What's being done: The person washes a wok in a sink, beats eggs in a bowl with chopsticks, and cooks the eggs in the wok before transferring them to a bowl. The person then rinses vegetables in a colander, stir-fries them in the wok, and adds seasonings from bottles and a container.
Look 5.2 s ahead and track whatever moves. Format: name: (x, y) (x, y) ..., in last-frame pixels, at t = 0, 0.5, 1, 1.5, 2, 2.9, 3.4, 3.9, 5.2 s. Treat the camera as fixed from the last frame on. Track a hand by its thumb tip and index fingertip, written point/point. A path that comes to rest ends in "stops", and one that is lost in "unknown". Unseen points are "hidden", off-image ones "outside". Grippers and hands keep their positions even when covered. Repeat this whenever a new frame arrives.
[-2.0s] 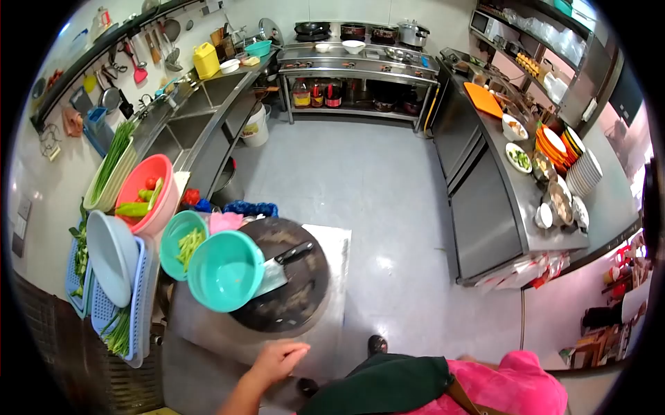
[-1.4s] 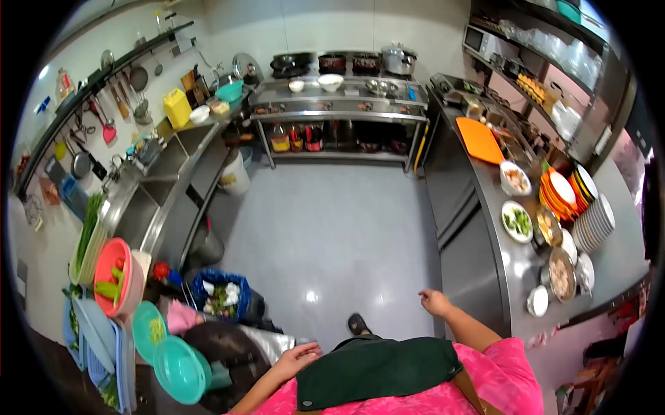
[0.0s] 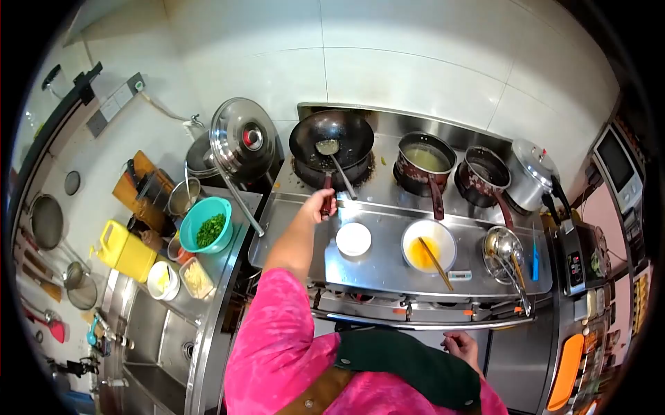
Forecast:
black wok with red handle: (331, 141) (288, 164) (154, 347) (167, 363) (175, 365) (186, 361) stops
long metal spatula: (338, 166) (294, 212) (173, 400) (166, 382) (169, 381) (177, 379) (166, 391) (168, 393) (159, 391)
blue dish brush: (93, 331) (93, 331) (93, 331) (93, 331) (93, 331) (102, 304) (196, 363) (192, 349) (191, 340)
left hand: (332, 190)/(332, 199) (279, 297)/(281, 283) outside (174, 413)/(174, 414) (174, 414)/(174, 414) (171, 396)/(170, 392) (157, 402)/(159, 399) (158, 406)/(157, 403) (159, 414)/(159, 411)
right hand: (448, 339)/(445, 336) (392, 298)/(390, 292) (229, 386)/(218, 385) (111, 346)/(109, 342) (105, 335)/(104, 338) (113, 316)/(114, 315) (199, 361)/(202, 360) (188, 345)/(190, 343) (195, 341)/(196, 338)

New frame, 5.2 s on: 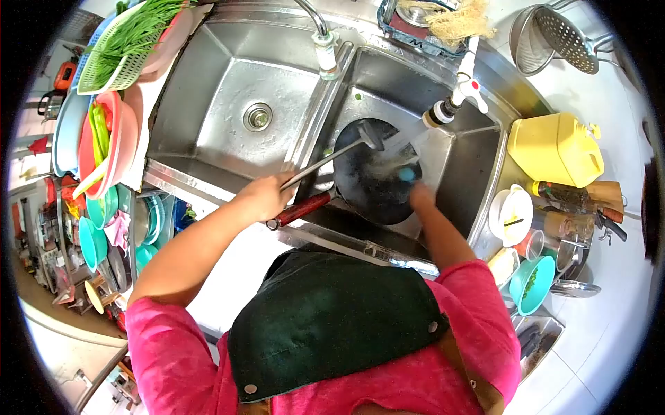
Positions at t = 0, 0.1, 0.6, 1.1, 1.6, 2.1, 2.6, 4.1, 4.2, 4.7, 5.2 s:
black wok with red handle: (377, 171) (377, 171) (373, 170) (358, 177) (355, 177) (356, 176) (356, 176) (362, 176) (363, 177) (365, 177) (369, 178)
long metal spatula: (331, 158) (325, 162) (331, 158) (293, 118) (305, 130) (313, 131) (307, 118) (278, 123) (281, 123) (279, 122) (277, 120)
blue dish brush: (408, 177) (382, 178) (380, 185) (378, 192) (376, 200) (381, 193) (391, 183) (384, 188) (366, 173) (370, 152) (401, 171)
left hand: (290, 192)/(292, 176) (276, 212)/(274, 194) (267, 226)/(265, 214) (246, 228)/(242, 223) (245, 228)/(240, 222) (244, 226)/(240, 221) (244, 227)/(239, 223) (246, 231)/(241, 230) stops
right hand: (410, 193)/(413, 192) (382, 193)/(384, 192) (367, 211)/(368, 206) (391, 214)/(391, 212) (380, 199)/(375, 192) (394, 201)/(394, 195) (399, 192)/(403, 190) (389, 198)/(390, 196) (363, 188)/(365, 188) (361, 169)/(364, 167) (411, 178)/(411, 176)

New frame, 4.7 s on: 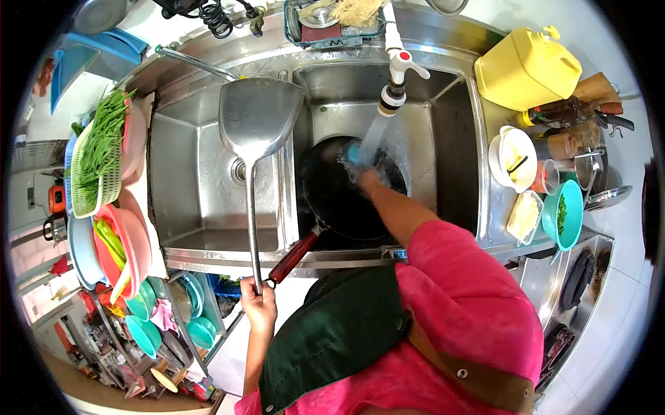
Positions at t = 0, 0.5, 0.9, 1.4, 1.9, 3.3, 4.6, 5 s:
black wok with red handle: (354, 188) (356, 188) (356, 186) (356, 187) (370, 174) (370, 174) (370, 174) (380, 179)
long metal spatula: (250, 178) (249, 177) (261, 177) (269, 176) (312, 172) (367, 192) (430, 178) (482, 213)
blue dish brush: (356, 158) (391, 163) (399, 183) (345, 169) (409, 144) (447, 82) (386, 21) (386, 21)
left hand: (264, 283)/(259, 285) (264, 282)/(260, 284) (265, 283)/(261, 284) (265, 280)/(261, 279) (272, 251)/(262, 251) (354, 220)/(347, 222) (425, 93)/(425, 78) (342, 266)/(340, 261)
right hand: (355, 177)/(358, 174) (403, 166)/(403, 164) (414, 189)/(415, 187) (358, 179)/(361, 178) (422, 156)/(421, 151) (466, 124)/(469, 106) (452, 198)/(445, 194) (475, 276)/(480, 255)

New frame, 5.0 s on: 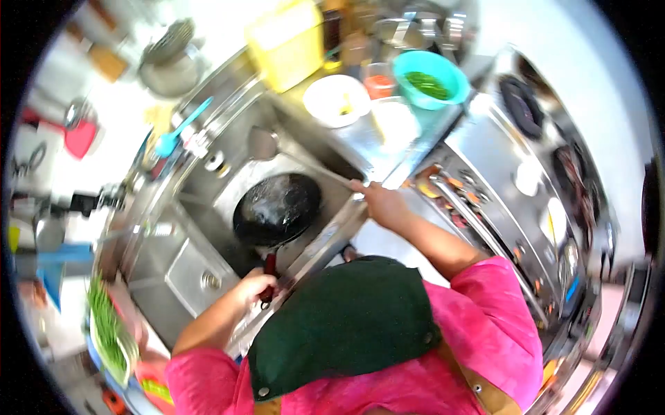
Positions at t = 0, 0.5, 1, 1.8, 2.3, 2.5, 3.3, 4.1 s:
black wok with red handle: (276, 210) (289, 184) (399, 76) (536, 92) (535, 99) stops
long metal spatula: (306, 164) (412, 194) (482, 182) (591, 188) (559, 136) (551, 131) stops
left hand: (278, 284)/(276, 282) (265, 296)/(288, 281) (455, 274)/(444, 237) (544, 136)/(541, 132) (535, 130)/(534, 144) (493, 194)/(491, 190) (509, 214)/(506, 202) (544, 221)/(544, 217)
right hand: (371, 203)/(356, 186) (458, 270)/(462, 264) (518, 251)/(522, 247) (579, 230)/(582, 222) (573, 168)/(569, 157) (565, 161)/(561, 150) (569, 242)/(570, 241) (568, 244)/(570, 244)

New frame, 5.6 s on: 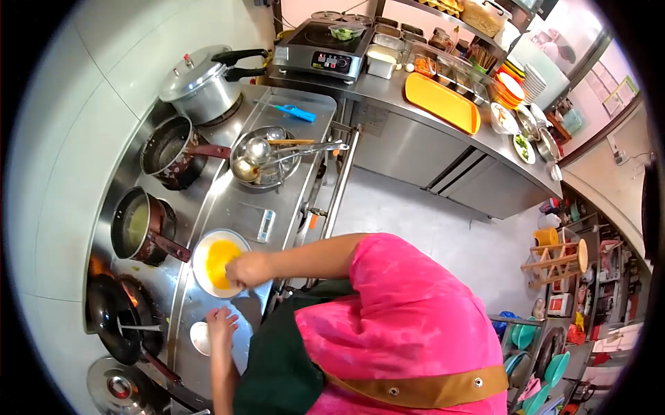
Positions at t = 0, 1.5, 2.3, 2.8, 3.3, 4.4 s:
long metal spatula: (138, 328) (138, 328) (138, 328) (132, 340) (113, 343) outside
wooden chopsticks: hidden (213, 322) (147, 214) (138, 229) stops
white egg bowl with blue rim: (221, 262) (212, 357) (222, 405) (209, 396) stops
left hand: (223, 309)/(219, 306) (236, 385)/(229, 379) outside/(242, 413) (230, 410)/(228, 406) outside outside
right hand: (239, 287)/(239, 282) (195, 314)/(199, 316) (133, 201)/(140, 204) (154, 341)/(142, 334) (82, 334)/(89, 334) outside

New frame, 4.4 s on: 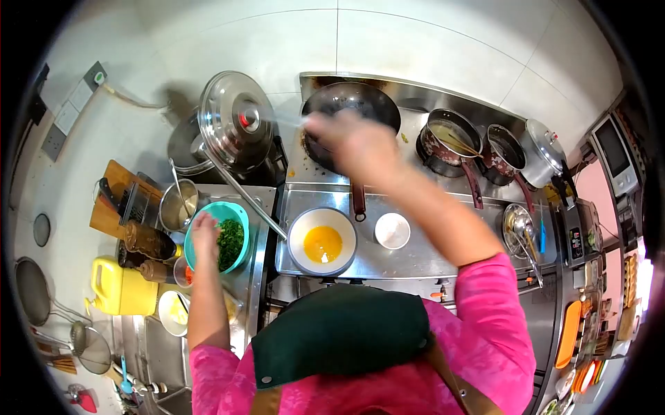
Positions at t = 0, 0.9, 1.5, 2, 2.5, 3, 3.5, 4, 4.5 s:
long metal spatula: (291, 120) (328, 85) (428, 150) (434, 152) (427, 151) stops
small steel oil pot: (179, 204) (177, 208) (165, 197) (256, 179) (322, 197) (318, 185) (320, 174) (333, 142) (307, 113)
small steel ladle: (179, 187) (179, 187) (165, 172) (266, 184) (338, 204) (346, 183) (347, 198) (337, 145) (374, 82)
left hand: (209, 215)/(206, 212) (174, 228)/(175, 228) (151, 221)/(152, 218) (225, 210)/(225, 207) (285, 209)/(281, 207) (281, 191)/(277, 190) (284, 167)/(281, 166) (301, 145)/(296, 145) (282, 123)/(280, 120)
right hand: (334, 141)/(315, 125) (401, 133)/(395, 119) (475, 173)/(465, 163) (461, 160)/(461, 148) (375, 179)/(366, 186) (371, 228)/(379, 219) (374, 212)/(377, 213) (369, 123)/(364, 137) (411, 63)/(404, 73)

